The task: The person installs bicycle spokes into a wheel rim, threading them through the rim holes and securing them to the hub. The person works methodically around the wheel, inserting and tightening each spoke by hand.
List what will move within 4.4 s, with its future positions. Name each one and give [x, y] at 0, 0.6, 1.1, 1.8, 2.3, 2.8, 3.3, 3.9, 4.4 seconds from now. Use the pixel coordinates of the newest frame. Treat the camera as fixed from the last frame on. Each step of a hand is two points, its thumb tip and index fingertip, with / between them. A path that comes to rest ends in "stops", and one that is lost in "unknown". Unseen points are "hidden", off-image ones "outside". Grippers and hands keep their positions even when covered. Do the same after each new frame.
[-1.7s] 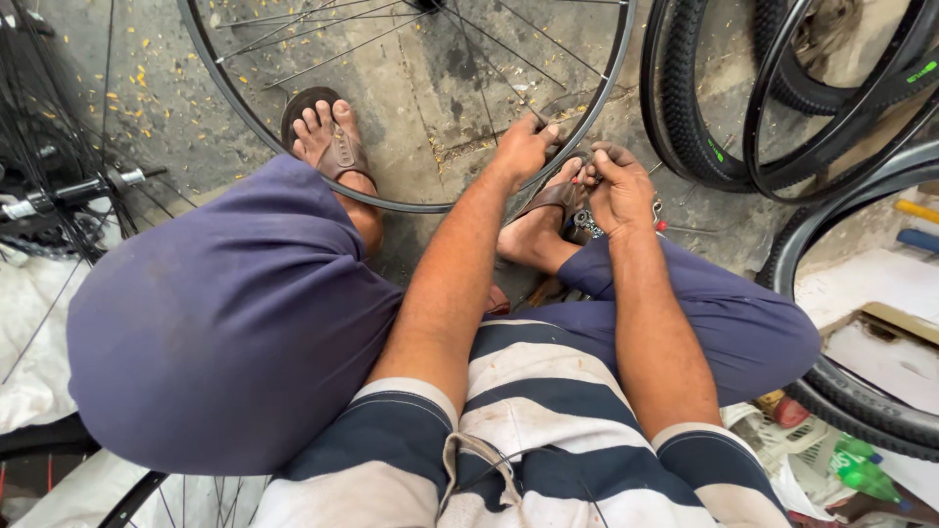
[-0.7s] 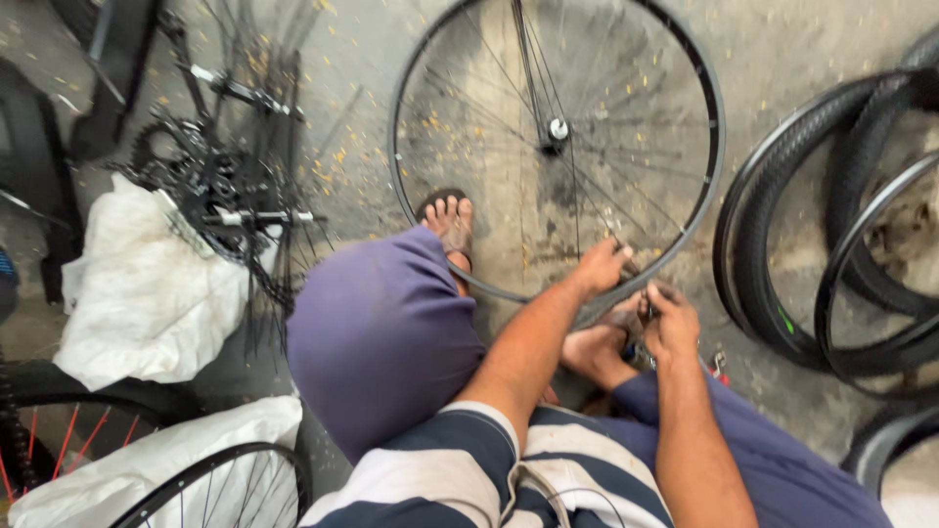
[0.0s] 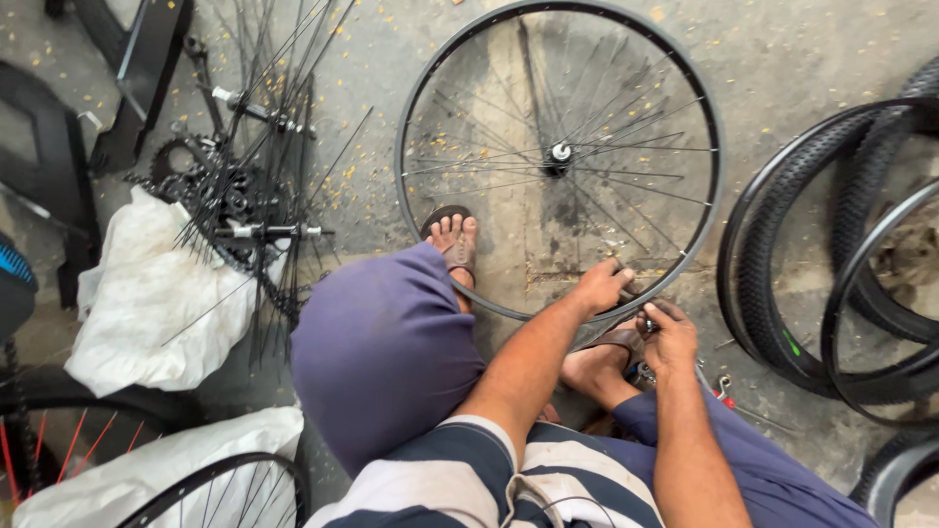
black spoked bicycle wheel: [559, 157] [552, 177] [535, 207] [536, 208] [539, 206] [542, 193] [552, 158] stops
left hand: [637, 267]/[634, 272] [643, 278]/[636, 270] [641, 280]/[638, 288] [641, 282]/[634, 295] [644, 283]/[639, 296] [635, 277]/[631, 267] [625, 292]/[630, 283] [637, 289]/[635, 281] [629, 288]/[634, 277]
right hand: [648, 302]/[651, 296] [649, 303]/[648, 297] [647, 305]/[651, 299] [643, 306]/[648, 300] [646, 306]/[651, 295] [637, 301]/[640, 290] [636, 298]/[633, 287] [639, 291]/[640, 281] [639, 291]/[639, 283]

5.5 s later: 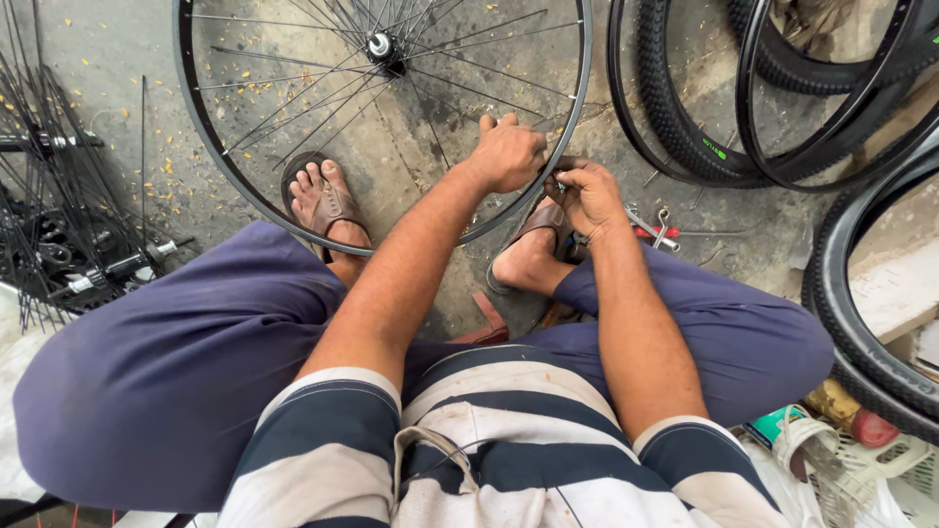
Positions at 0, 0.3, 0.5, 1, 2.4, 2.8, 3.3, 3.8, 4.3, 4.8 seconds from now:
black spoked bicycle wheel: [383, 66] [383, 67] [383, 66] [383, 62] [390, 71] [400, 108] [402, 115] [416, 123] [414, 126] [405, 122]
handful of silver spoke nipples: [563, 186] [562, 187] [561, 188] [559, 191] hidden hidden hidden [589, 188] hidden hidden
left hand: [542, 158]/[536, 156] [542, 160]/[535, 158] [541, 162]/[536, 157] [536, 167]/[530, 156] [463, 115]/[443, 114] [499, 186]/[493, 185] [536, 159]/[535, 159] [550, 158]/[543, 157] [547, 163]/[543, 162] [544, 163]/[542, 159]
right hand: [562, 174]/[553, 163] [563, 176]/[551, 163] [562, 177]/[550, 163] [553, 165]/[550, 161] [548, 152]/[544, 143] [558, 154]/[564, 152] [560, 193]/[559, 186] [564, 186]/[566, 180] [560, 188]/[561, 179] [552, 183]/[557, 177]

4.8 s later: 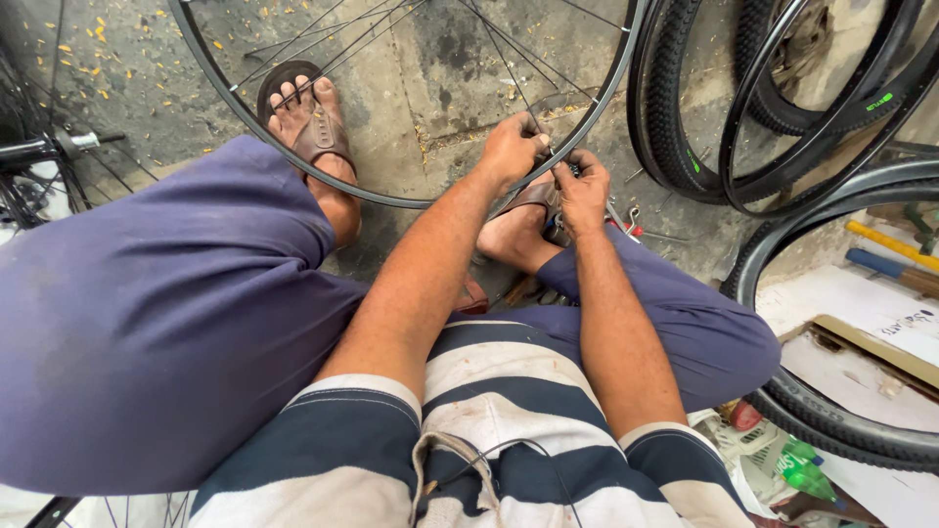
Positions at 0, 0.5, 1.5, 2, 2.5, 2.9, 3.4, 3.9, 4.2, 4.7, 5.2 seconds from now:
black spoked bicycle wheel: [411, 51] outside outside outside outside outside outside outside outside [389, 4] [384, 18]
left hand: [549, 135]/[547, 131] [531, 110]/[523, 104] outside outside outside outside outside [561, 7]/outside [501, 132]/[498, 136] [506, 138]/[511, 137] [511, 132]/[516, 141]
right hand: [552, 158]/[558, 153] [544, 148]/[540, 127] [540, 150]/[532, 125] [546, 170]/[538, 144] [542, 181]/[536, 154] [540, 184]/[533, 158] [529, 187]/[525, 165] [517, 176]/[518, 152] [517, 153]/[529, 136] [513, 150]/[520, 137] [514, 155]/[520, 147]

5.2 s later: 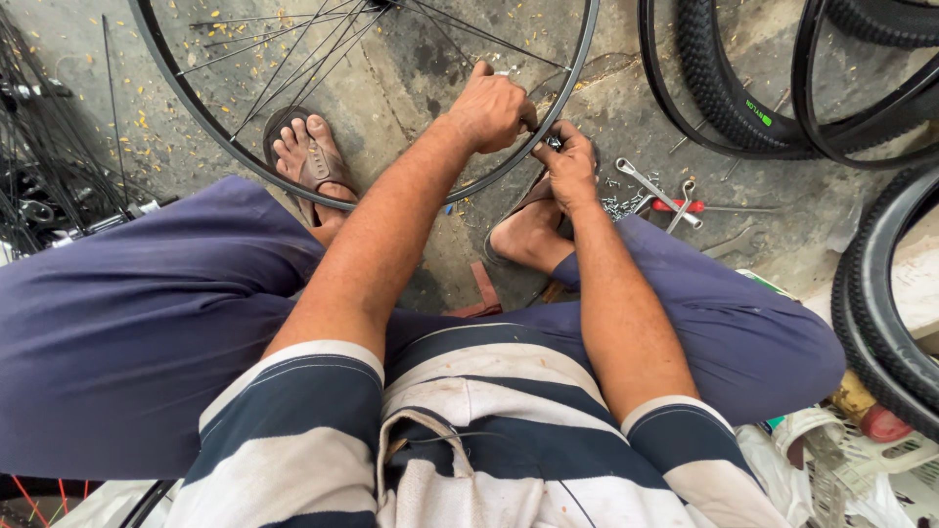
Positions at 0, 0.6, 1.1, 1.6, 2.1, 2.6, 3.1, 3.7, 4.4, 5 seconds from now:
black spoked bicycle wheel: [370, 41] [368, 40] outside [364, 9] [364, 9] outside outside outside outside outside
left hand: [519, 124]/[527, 131] [516, 126]/[524, 132] [529, 123]/[537, 103] [531, 127]/[536, 105] [527, 126]/[535, 111] [527, 122]/[534, 108] [559, 81]/[551, 65] [472, 11]/outside outside outside
right hand: [530, 146]/[536, 136] [530, 146]/[536, 136] [528, 148]/[537, 135] [525, 150]/[537, 132] [525, 151]/[539, 135] [524, 150]/[538, 137] [541, 141]/[551, 124] [556, 103]/[548, 120] [521, 109]/[514, 137] [511, 114]/[500, 135]

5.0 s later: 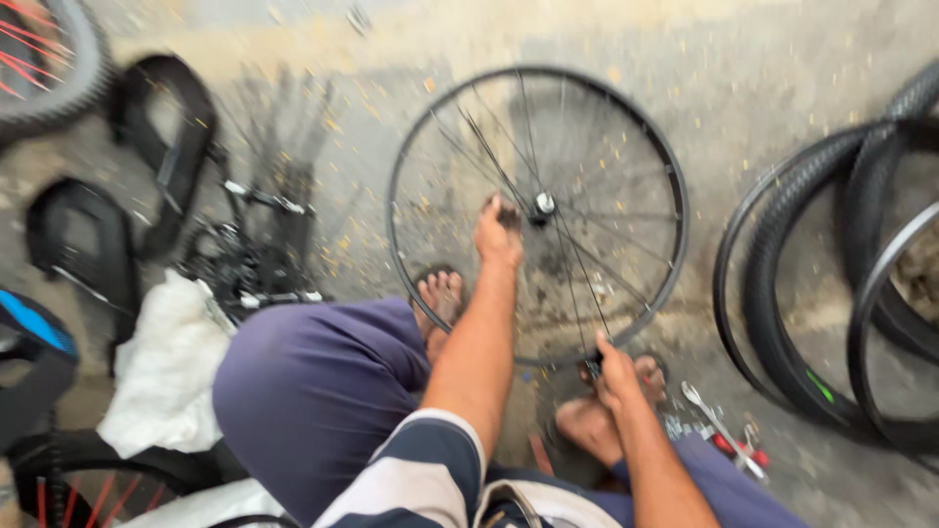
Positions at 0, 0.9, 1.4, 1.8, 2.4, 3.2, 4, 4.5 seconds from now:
black spoked bicycle wheel: [540, 211] [540, 207] [538, 215] [528, 245] [524, 254] [523, 263] [523, 261] [522, 248]
left hand: [494, 184]/[495, 177] [556, 307]/[547, 300] [586, 324]/[571, 311] [597, 337]/[587, 335] [623, 334]/[614, 328] [623, 335]/[616, 330] [624, 334]/[617, 332] [619, 345]/[597, 331]
right hand: [598, 327]/[585, 340] [582, 326]/[588, 343] [583, 333]/[593, 348] [630, 362]/[627, 354] [655, 369]/[652, 359] [641, 365]/[642, 362] [623, 360]/[626, 354] [622, 363]/[625, 354]

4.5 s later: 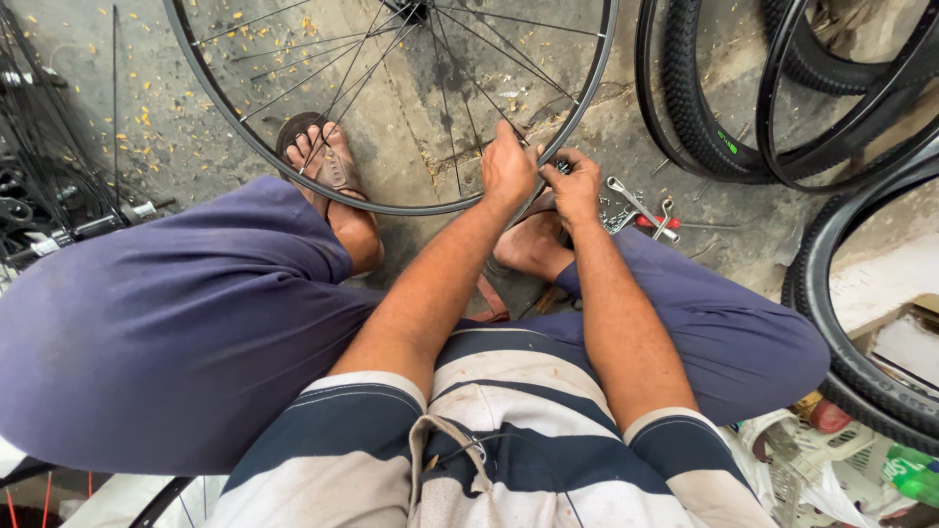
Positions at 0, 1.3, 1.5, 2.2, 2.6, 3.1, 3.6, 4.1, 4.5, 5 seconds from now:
black spoked bicycle wheel: [399, 51] [394, 42] [393, 41] [392, 48] [390, 48] [392, 49] [401, 50] [407, 65] [404, 79] [414, 86]
left hand: [536, 146]/[510, 137] [537, 143]/[514, 127] [532, 145]/[505, 134] [524, 148]/[527, 152] [529, 157]/[523, 151] [509, 109]/[483, 86] [527, 136]/[511, 126] [503, 153]/[488, 146] [536, 137]/[526, 132] [540, 137]/[527, 129]
right hand: [542, 165]/[543, 154] [547, 162]/[543, 153] [542, 164]/[542, 155] [532, 163]/[531, 162] [529, 164]/[528, 165] [528, 161]/[527, 160] [537, 147]/[537, 144] [546, 138]/[546, 139] [555, 162]/[557, 155] [542, 167]/[548, 157]

